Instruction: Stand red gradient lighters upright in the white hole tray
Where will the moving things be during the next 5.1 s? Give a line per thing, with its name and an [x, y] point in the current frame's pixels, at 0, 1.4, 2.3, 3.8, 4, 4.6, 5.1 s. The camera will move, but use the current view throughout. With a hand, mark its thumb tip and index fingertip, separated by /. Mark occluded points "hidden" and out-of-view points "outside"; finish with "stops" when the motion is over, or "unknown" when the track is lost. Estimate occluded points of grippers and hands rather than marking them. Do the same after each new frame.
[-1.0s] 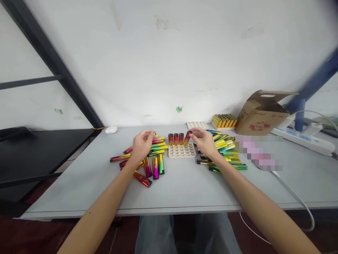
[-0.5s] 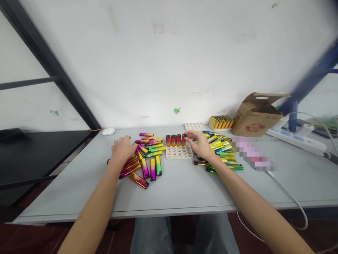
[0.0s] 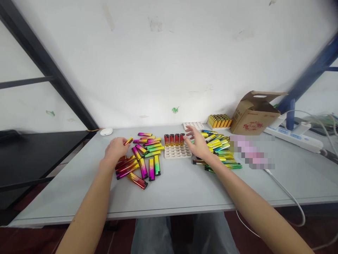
red gradient lighter: [127, 143] [156, 143] [159, 148] [168, 151] [168, 152] [190, 133] [187, 138]
left hand: [130, 144]/[128, 144] [153, 133]/[160, 143] [160, 141]/[161, 149] [172, 146]/[178, 148] [174, 149]/[180, 151] [150, 134]/[159, 140] [149, 142]/[149, 136]
right hand: [185, 138]/[185, 128] [177, 149]/[174, 151] [195, 131]/[193, 133] [176, 147]/[171, 141] [174, 147]/[171, 143] [192, 129]/[194, 126] [189, 135]/[189, 130]

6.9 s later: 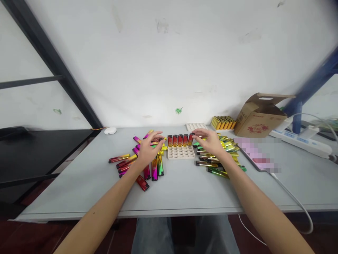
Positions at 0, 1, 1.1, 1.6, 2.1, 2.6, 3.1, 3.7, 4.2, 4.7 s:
red gradient lighter: [155, 143] [153, 143] [154, 140] [158, 145] [159, 147] [160, 147] [159, 144] [167, 147] [166, 148] [167, 150]
left hand: [164, 141]/[162, 133] [155, 134]/[158, 132] [155, 132]/[159, 130] [157, 135]/[162, 145] [159, 140]/[160, 146] [161, 141]/[162, 146] [159, 138]/[162, 143] [175, 153]/[174, 152] [173, 152]/[166, 157] [173, 153]/[166, 157]
right hand: [193, 136]/[192, 134] [193, 135]/[191, 131] [193, 135]/[191, 131] [192, 137]/[189, 132] [192, 136]/[191, 128] [192, 136]/[190, 129] [192, 136]/[189, 130] [176, 147]/[172, 143] [173, 149]/[172, 143] [172, 150]/[172, 146]

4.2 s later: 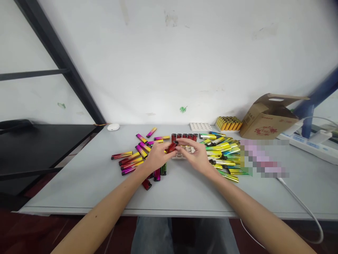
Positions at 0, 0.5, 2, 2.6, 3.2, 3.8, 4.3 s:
white hole tray: [182, 153] [182, 153] [185, 152] [185, 148] [185, 148] [185, 148] [188, 148]
red gradient lighter: [172, 147] [172, 150] [177, 138] stops
red gradient lighter: [121, 155] [121, 155] [121, 155] [121, 155] [121, 155] [129, 147] [143, 134]
left hand: [177, 152]/[170, 157] [177, 152]/[170, 156] [174, 158]/[171, 143] [171, 150]/[169, 142] [161, 147]/[153, 141] [134, 144]/[136, 142] [145, 133]/[145, 128]
right hand: [178, 149]/[176, 143] [177, 150]/[177, 146] [191, 148]/[195, 129] [190, 154]/[193, 137] [190, 153]/[193, 140] [190, 153]/[192, 138] [192, 145]/[196, 128]

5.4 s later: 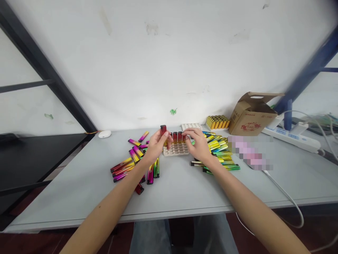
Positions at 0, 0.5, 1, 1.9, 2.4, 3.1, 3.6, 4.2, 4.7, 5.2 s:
red gradient lighter: [164, 135] [161, 144] [159, 146] [166, 146] [168, 147] [171, 139] [165, 142] [166, 142] [166, 141] [167, 139]
left hand: [168, 132]/[170, 136] [161, 134]/[163, 145] [162, 136]/[164, 144] [174, 142]/[175, 143] [178, 148]/[182, 149] [155, 137]/[156, 133] [168, 156]/[164, 136] [168, 155]/[164, 135] [168, 155]/[164, 136] [141, 149]/[136, 149]
right hand: [187, 138]/[182, 136] [187, 138]/[182, 137] [185, 140]/[181, 139] [184, 139]/[180, 136] [178, 144]/[174, 137] [179, 139]/[180, 134] [175, 142]/[174, 137] [175, 141]/[174, 137] [177, 143]/[171, 135] [182, 142]/[177, 132]

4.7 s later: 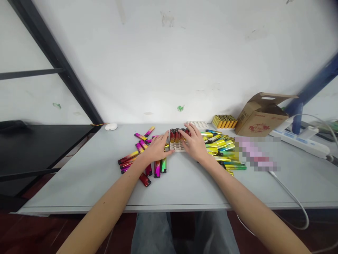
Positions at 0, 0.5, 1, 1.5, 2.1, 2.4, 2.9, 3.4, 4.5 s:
red gradient lighter: [128, 157] [130, 157] [137, 142] [178, 135] [181, 145] [179, 145] [173, 143] stops
left hand: [174, 151]/[171, 131] [148, 143]/[142, 143] [143, 138]/[139, 140] [176, 133]/[175, 129] [184, 147]/[184, 148] [185, 145]/[184, 149] [173, 133]/[176, 144] [173, 137]/[175, 144] [172, 135]/[177, 141]
right hand: [184, 139]/[179, 131] [189, 139]/[185, 129] [190, 137]/[185, 134] [181, 143]/[180, 138] [186, 141]/[183, 133] [198, 130]/[189, 128] [195, 132]/[187, 133] stops

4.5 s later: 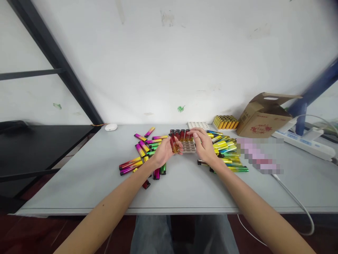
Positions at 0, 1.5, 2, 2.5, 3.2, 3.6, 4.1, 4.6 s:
red gradient lighter: [173, 145] [188, 135] [183, 138] [183, 138] [183, 137] [183, 137] [183, 137] hidden
red gradient lighter: [129, 163] [129, 163] [129, 163] [129, 163] [129, 163] [129, 163] [143, 136] [185, 135]
left hand: [172, 136]/[177, 142] [180, 141]/[177, 139] [174, 136]/[175, 139] [174, 137]/[175, 140] [166, 136]/[167, 139] [139, 161]/[134, 159] [146, 132]/[141, 131] [181, 134]/[176, 131]
right hand: [195, 134]/[187, 135] [191, 134]/[193, 129] [189, 138]/[188, 134] [189, 137]/[186, 133] [188, 141]/[185, 131] [187, 141]/[185, 131] [186, 141]/[185, 130] [187, 140]/[184, 138]

